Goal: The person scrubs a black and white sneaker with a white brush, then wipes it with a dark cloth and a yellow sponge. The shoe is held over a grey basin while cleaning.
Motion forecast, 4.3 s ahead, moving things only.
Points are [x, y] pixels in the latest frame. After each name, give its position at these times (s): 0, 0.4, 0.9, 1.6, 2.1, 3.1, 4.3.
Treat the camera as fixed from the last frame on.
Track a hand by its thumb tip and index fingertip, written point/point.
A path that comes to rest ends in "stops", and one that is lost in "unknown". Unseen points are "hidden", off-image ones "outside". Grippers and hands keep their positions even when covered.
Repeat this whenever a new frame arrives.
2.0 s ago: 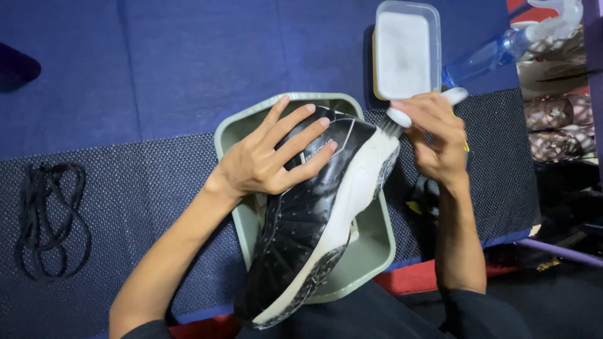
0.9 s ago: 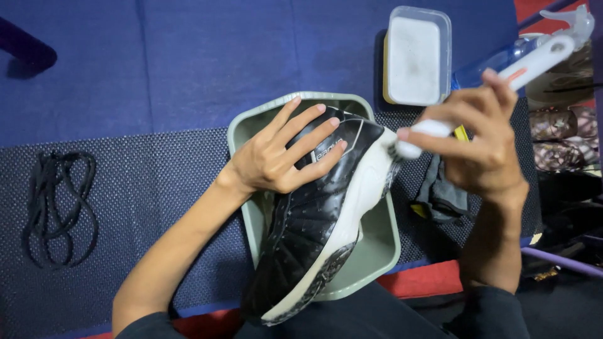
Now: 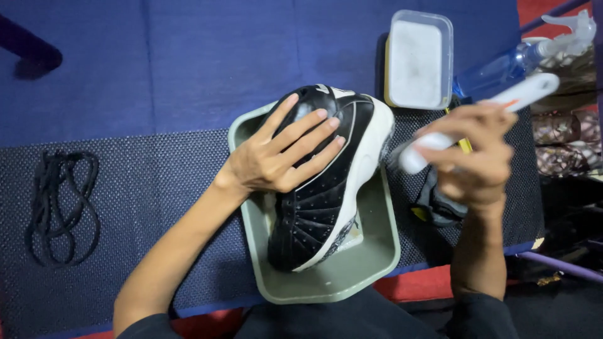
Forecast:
black and white sneaker: [328, 177] [327, 180] [327, 176] [325, 178] [326, 177] [330, 180] [338, 184]
white long-handled brush: [473, 122] [453, 105] [474, 101] [462, 116] [477, 155] [502, 80] [449, 88]
left hand: [323, 148]/[340, 141] [321, 153]/[341, 140] [325, 145]/[342, 133] [325, 145]/[340, 134] [312, 135]/[330, 118] [314, 134]/[331, 120] [323, 151]/[348, 133]
right hand: [428, 157]/[415, 155] [405, 131]/[388, 138] [400, 127]/[391, 133] [378, 150]/[378, 156] [372, 195]/[384, 191] [449, 98]/[421, 100] [412, 112]/[409, 99]

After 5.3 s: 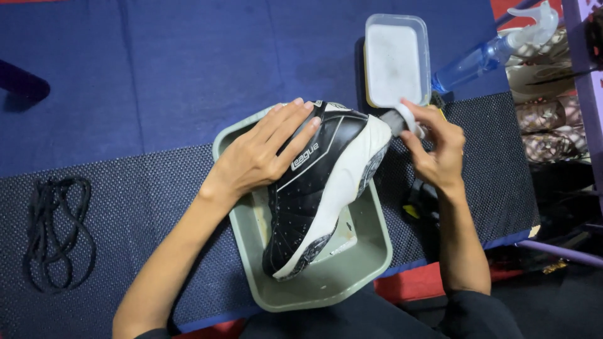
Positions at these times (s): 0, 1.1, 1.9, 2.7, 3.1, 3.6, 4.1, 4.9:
black and white sneaker: [322, 184] [316, 188] [314, 187] [307, 191] [307, 189] stops
white long-handled brush: [415, 122] [449, 177] [471, 179] [449, 135] [432, 154] [410, 201] [404, 245] [392, 252]
left hand: [298, 140]/[322, 120] [289, 146]/[314, 124] [290, 146]/[315, 126] [290, 154]/[315, 130] [287, 151]/[312, 128] stops
right hand: [397, 129]/[403, 107] [379, 187]/[361, 201] [388, 181]/[374, 191] [362, 167]/[353, 155] [362, 174]/[340, 170] [337, 229]/[323, 232] [336, 254]/[302, 272] [309, 282]/[295, 279]

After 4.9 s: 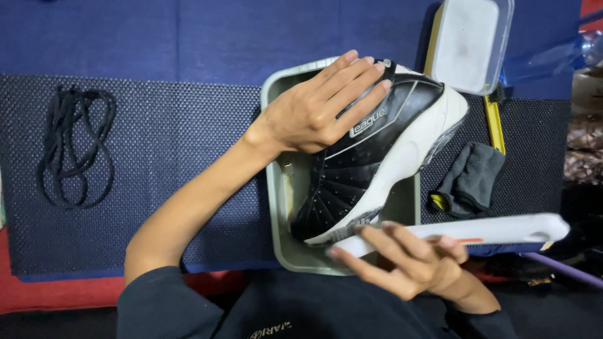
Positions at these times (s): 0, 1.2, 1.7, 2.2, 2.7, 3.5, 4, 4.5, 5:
black and white sneaker: [369, 151] [378, 151] [377, 154] [379, 150] [378, 151] [379, 152] [377, 154] [374, 154] [382, 151]
white long-handled brush: [448, 237] [519, 179] [488, 177] [490, 187] [519, 191] [543, 155] [558, 119] [563, 91] [577, 90]
right hand: [347, 251]/[334, 245] [435, 178]/[416, 191] [415, 191]/[403, 203] [399, 193]/[391, 201] [420, 175]/[406, 194] [423, 161]/[417, 171] [458, 130]/[448, 139] [480, 116]/[465, 117] [509, 112]/[468, 116]

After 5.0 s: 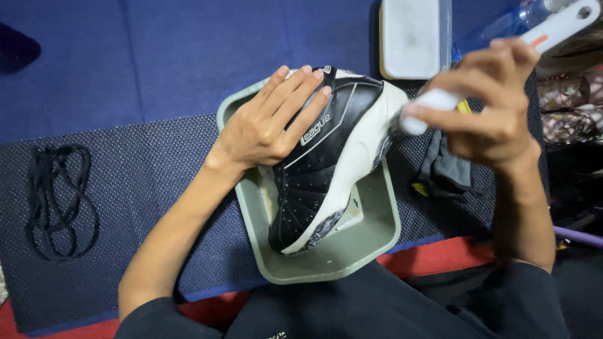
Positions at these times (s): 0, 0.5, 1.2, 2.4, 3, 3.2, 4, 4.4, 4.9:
black and white sneaker: [330, 156] [332, 157] [332, 151] [322, 161] [333, 160] [336, 162] [368, 169] [372, 169] [377, 167]
white long-handled brush: [497, 66] [456, 96] [432, 113] [471, 80] [434, 91] [437, 94] [490, 89] [494, 95] [479, 98]
left hand: [304, 115]/[326, 93] [305, 114]/[328, 95] [309, 117]/[326, 95] [305, 122]/[328, 97] [315, 113]/[334, 97] [321, 116]/[338, 102] [352, 140]/[376, 132] [353, 129]/[376, 125] [361, 139]/[384, 124]
right hand: [445, 97]/[407, 108] [436, 103]/[392, 116] [410, 124]/[382, 129] [405, 107]/[383, 107] [418, 99]/[419, 69] [430, 99]/[423, 74] [464, 119]/[441, 100] [467, 130]/[439, 116] [450, 116]/[439, 89]

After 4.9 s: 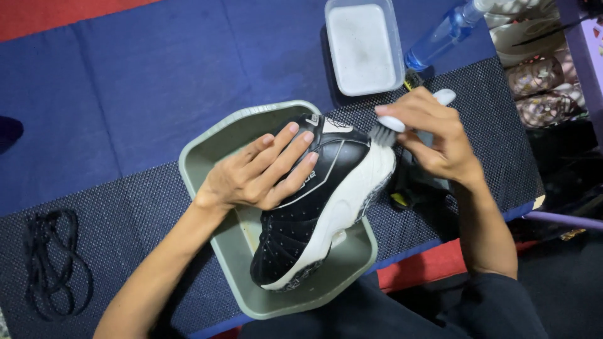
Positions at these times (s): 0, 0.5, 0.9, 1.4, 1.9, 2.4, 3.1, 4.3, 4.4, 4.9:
black and white sneaker: [320, 198] [324, 196] [326, 187] [321, 181] [324, 185] [307, 187] [268, 185] [252, 185] [250, 188] [261, 198]
white long-handled brush: [415, 113] [420, 143] [409, 174] [427, 152] [452, 135] [458, 156] [399, 121] [365, 215] [362, 191] [378, 196]
left hand: [300, 173]/[320, 156] [304, 171]/[320, 149] [299, 159]/[314, 139] [294, 150]/[311, 131] [303, 147]/[322, 138] [295, 156]/[310, 144] [265, 156]/[276, 141] [235, 158]/[251, 134] [235, 153]/[247, 136] [238, 157]/[257, 142]
right hand: [392, 133]/[376, 110] [403, 146]/[399, 118] [384, 168]/[385, 137] [400, 149]/[405, 118] [420, 140]/[420, 111] [410, 178]/[388, 172] [332, 153]/[333, 153] [305, 259]/[297, 265] [315, 220]/[301, 233] [329, 217]/[314, 239]

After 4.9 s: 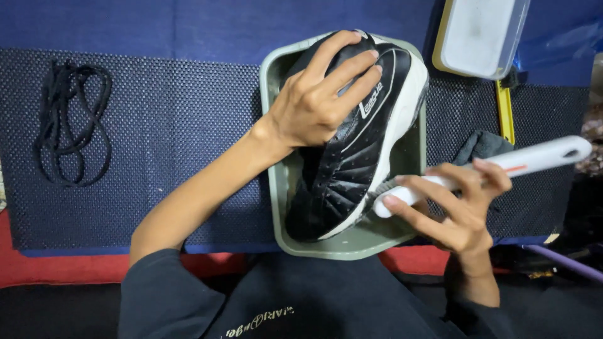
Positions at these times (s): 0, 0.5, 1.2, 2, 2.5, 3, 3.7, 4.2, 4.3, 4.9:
black and white sneaker: [351, 134] [355, 131] [357, 138] [354, 150] [357, 156] [364, 163] [437, 135] [428, 134] [427, 134] [421, 132]
white long-handled brush: [481, 175] [491, 179] [460, 235] [487, 200] [482, 180] [492, 158] [540, 203] [557, 198] [590, 172] [598, 166]
grey plastic basin: [344, 148] [344, 148] [354, 138] [355, 138] [355, 139] [363, 143] [371, 142] stops
left hand: [354, 77]/[373, 70] [362, 186]/[389, 201] [388, 173]/[396, 164] [385, 161]/[393, 158] [383, 168]/[391, 161] [377, 193]/[389, 187] [407, 140]/[440, 150] [389, 116]/[439, 135] [389, 112]/[439, 135] [391, 117]/[438, 134]
right hand: [404, 180]/[385, 196] [456, 190]/[444, 201] [389, 252]/[366, 264] [408, 221]/[391, 240] [436, 219]/[413, 211] [453, 184]/[436, 172] [459, 198]/[449, 206] [476, 163]/[462, 177] [484, 165]/[483, 169] [498, 152]/[505, 153]

